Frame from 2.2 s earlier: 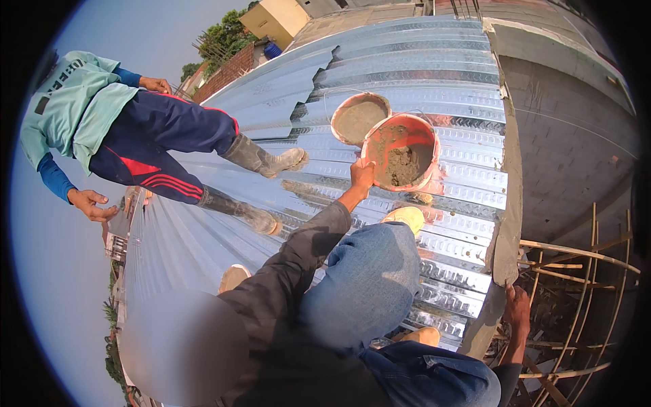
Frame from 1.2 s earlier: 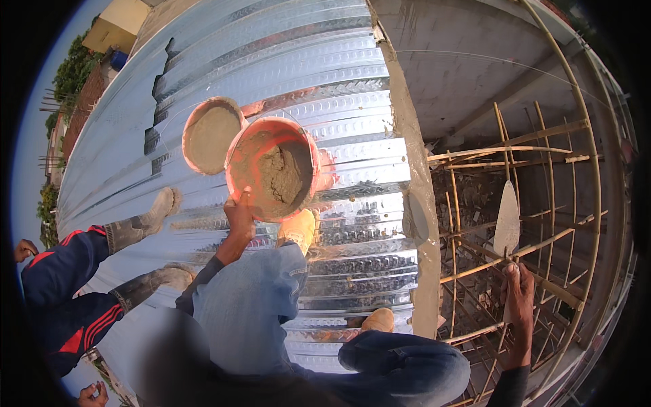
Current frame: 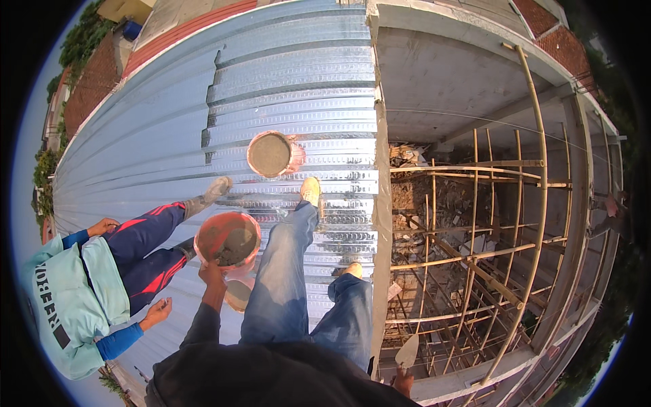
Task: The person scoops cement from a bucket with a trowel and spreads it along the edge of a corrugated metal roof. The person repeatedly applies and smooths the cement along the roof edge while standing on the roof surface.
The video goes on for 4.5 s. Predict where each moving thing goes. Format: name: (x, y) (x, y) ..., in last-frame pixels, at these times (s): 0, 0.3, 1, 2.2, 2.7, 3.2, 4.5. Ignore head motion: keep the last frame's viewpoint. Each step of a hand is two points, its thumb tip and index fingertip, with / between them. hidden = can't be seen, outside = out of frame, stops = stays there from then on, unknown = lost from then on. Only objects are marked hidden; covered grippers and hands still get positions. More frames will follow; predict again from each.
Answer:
orange cement bucket: (228, 242) (233, 242) (248, 120) (306, 99) (321, 99) (320, 99) (306, 93)
pointed metal trowel: (407, 354) (424, 312) (399, 176) (374, 80) (331, 91) (319, 112) (383, 104)
left hand: (218, 259)/(214, 254) (224, 261)/(222, 258) (235, 135)/(235, 133) (289, 94)/(290, 98) (310, 94)/(309, 98) (301, 89)/(302, 93) (343, 104)/(343, 95)
right hand: (398, 364)/(396, 370) (414, 328)/(414, 336) (390, 198)/(393, 214) (372, 91)/(374, 100) (343, 97)/(347, 93) (329, 119)/(329, 124) (379, 118)/(383, 121)

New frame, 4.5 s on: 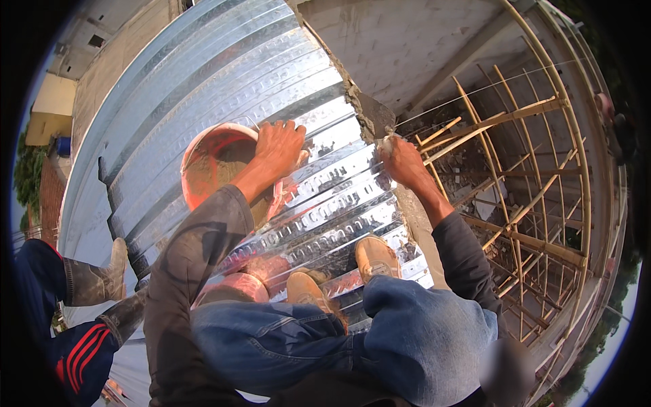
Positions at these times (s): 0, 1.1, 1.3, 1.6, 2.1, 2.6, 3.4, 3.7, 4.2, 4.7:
pointed metal trowel: (378, 118) (377, 120) (378, 120) (372, 110) (382, 108) (371, 109) (388, 126) (382, 129) (392, 140) (378, 109)
left hand: (305, 154)/(296, 136) (296, 153)/(282, 146) (297, 153)/(282, 147) (298, 156)/(284, 150) (300, 155)/(286, 151) (297, 152)/(284, 149) (299, 155)/(284, 153) (297, 152)/(284, 149) (297, 152)/(285, 149) (204, 124)/(186, 112)
right hand: (384, 148)/(392, 148) (382, 143)/(390, 147) (384, 139)/(394, 139) (383, 137)/(393, 137) (389, 137)/(398, 136) (390, 137)/(398, 135) (396, 143)/(404, 144) (393, 152)/(401, 153) (411, 160)/(418, 157) (394, 129)/(404, 132)

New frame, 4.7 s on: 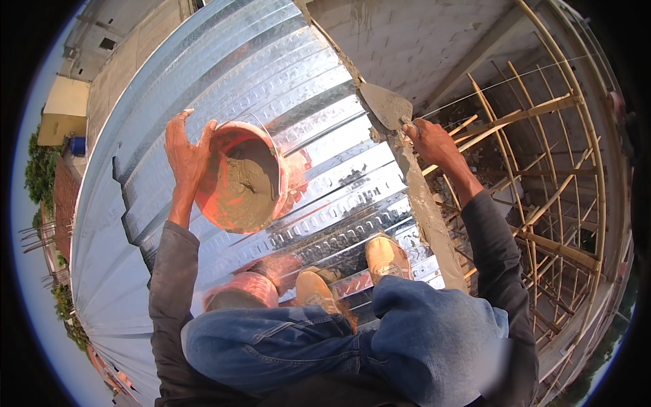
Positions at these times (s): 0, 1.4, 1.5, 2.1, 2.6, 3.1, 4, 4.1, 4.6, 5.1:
pointed metal trowel: (390, 108) (357, 77) (367, 77) (405, 96) (399, 138) (422, 160) (400, 118) (405, 107) (412, 151) (430, 201)
left hand: (214, 124)/(196, 113) (205, 148)/(201, 154) stops
right hand: (406, 128)/(417, 131) (370, 84)/(381, 89) (376, 87)/(386, 94) (404, 136)/(415, 134) (423, 150)/(438, 168) (448, 175)/(457, 175) (432, 129)/(440, 119) (435, 125)/(446, 119) (434, 162)/(448, 175) (454, 216)/(459, 218)

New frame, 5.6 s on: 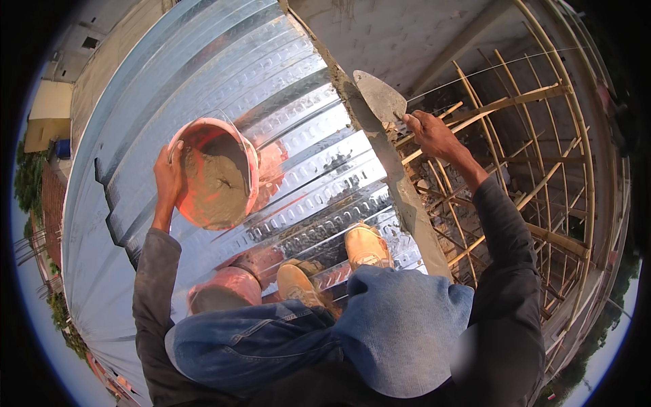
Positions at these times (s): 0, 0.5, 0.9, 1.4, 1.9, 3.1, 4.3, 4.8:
orange cement bucket: (214, 174) (213, 177) (215, 174) (215, 173) (215, 172) (208, 172) (210, 173) (249, 166)
pointed metal trowel: (384, 100) (375, 111) (403, 159) (421, 204) (381, 120) (412, 201) (426, 199) (277, 123)
left hand: (181, 142)/(179, 146) (181, 143)/(179, 149) (182, 142)/(180, 146) (181, 143)/(180, 145) (181, 143)/(179, 144) (176, 143)/(177, 144) (158, 168)/(174, 160) (210, 140)/(218, 124)
right hand: (407, 116)/(413, 121) (400, 115)/(417, 124) (426, 174)/(434, 173) (440, 223)/(445, 225) (405, 129)/(419, 139) (435, 222)/(442, 220) (451, 222)/(461, 215) (315, 159)/(318, 148)

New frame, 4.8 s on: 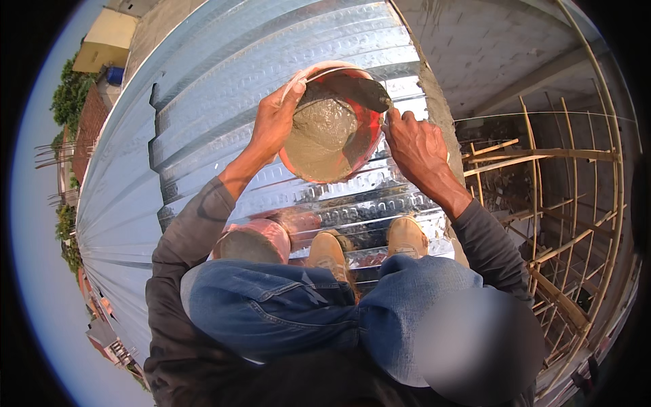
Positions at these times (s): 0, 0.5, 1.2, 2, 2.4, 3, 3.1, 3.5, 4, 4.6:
orange cement bucket: (331, 122) (324, 125) (302, 120) (291, 128) (292, 125) (289, 126) (288, 126) (286, 127) (291, 124) (285, 127)
pointed metal trowel: (366, 94) (338, 127) (349, 116) (428, 22) (421, 18) (417, 19) (418, 17) (420, 16) (432, 18) (411, 27)
left hand: (304, 84)/(309, 76) (291, 87)/(303, 80) (254, 94)/(265, 89) (242, 106)/(248, 103) (244, 104)/(252, 102) (244, 104)/(251, 104) stops
right hand: (392, 138)/(397, 129) (375, 154)/(378, 145) (385, 146)/(387, 168) (416, 45)/(425, 50) (417, 44)/(427, 45) (417, 43)/(421, 40) (419, 43)/(423, 39) (419, 44)/(424, 40) (425, 45)/(430, 42) (422, 46)/(422, 41)

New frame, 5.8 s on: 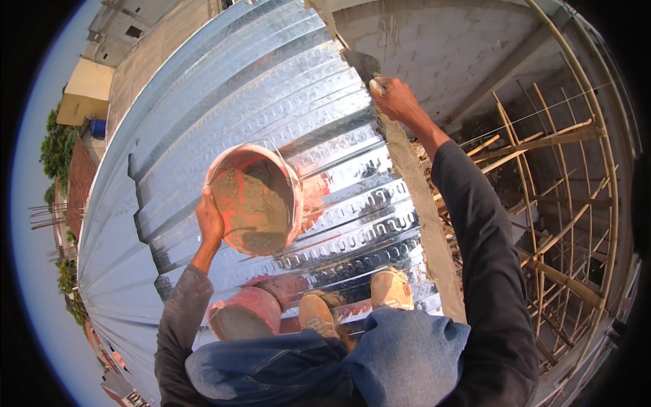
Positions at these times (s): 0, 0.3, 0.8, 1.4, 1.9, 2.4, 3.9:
orange cement bucket: (253, 199) (252, 200) (257, 197) (262, 197) (288, 196) (293, 200) (260, 204)
pointed metal trowel: (364, 67) (360, 65) (371, 47) (392, 60) (313, 178) (306, 226) (343, 53)
left hand: (206, 187)/(216, 183) (206, 187)/(216, 184) (207, 186)/(217, 181) (207, 188)/(218, 182) (236, 176)/(254, 160) (250, 174)/(260, 157) (211, 193)/(224, 188)
right hand: (375, 89)/(379, 80) (368, 85)/(375, 80) (376, 72)/(381, 64) (387, 97)/(394, 90) (359, 213)/(367, 201) (333, 245)/(340, 237) (360, 70)/(368, 67)

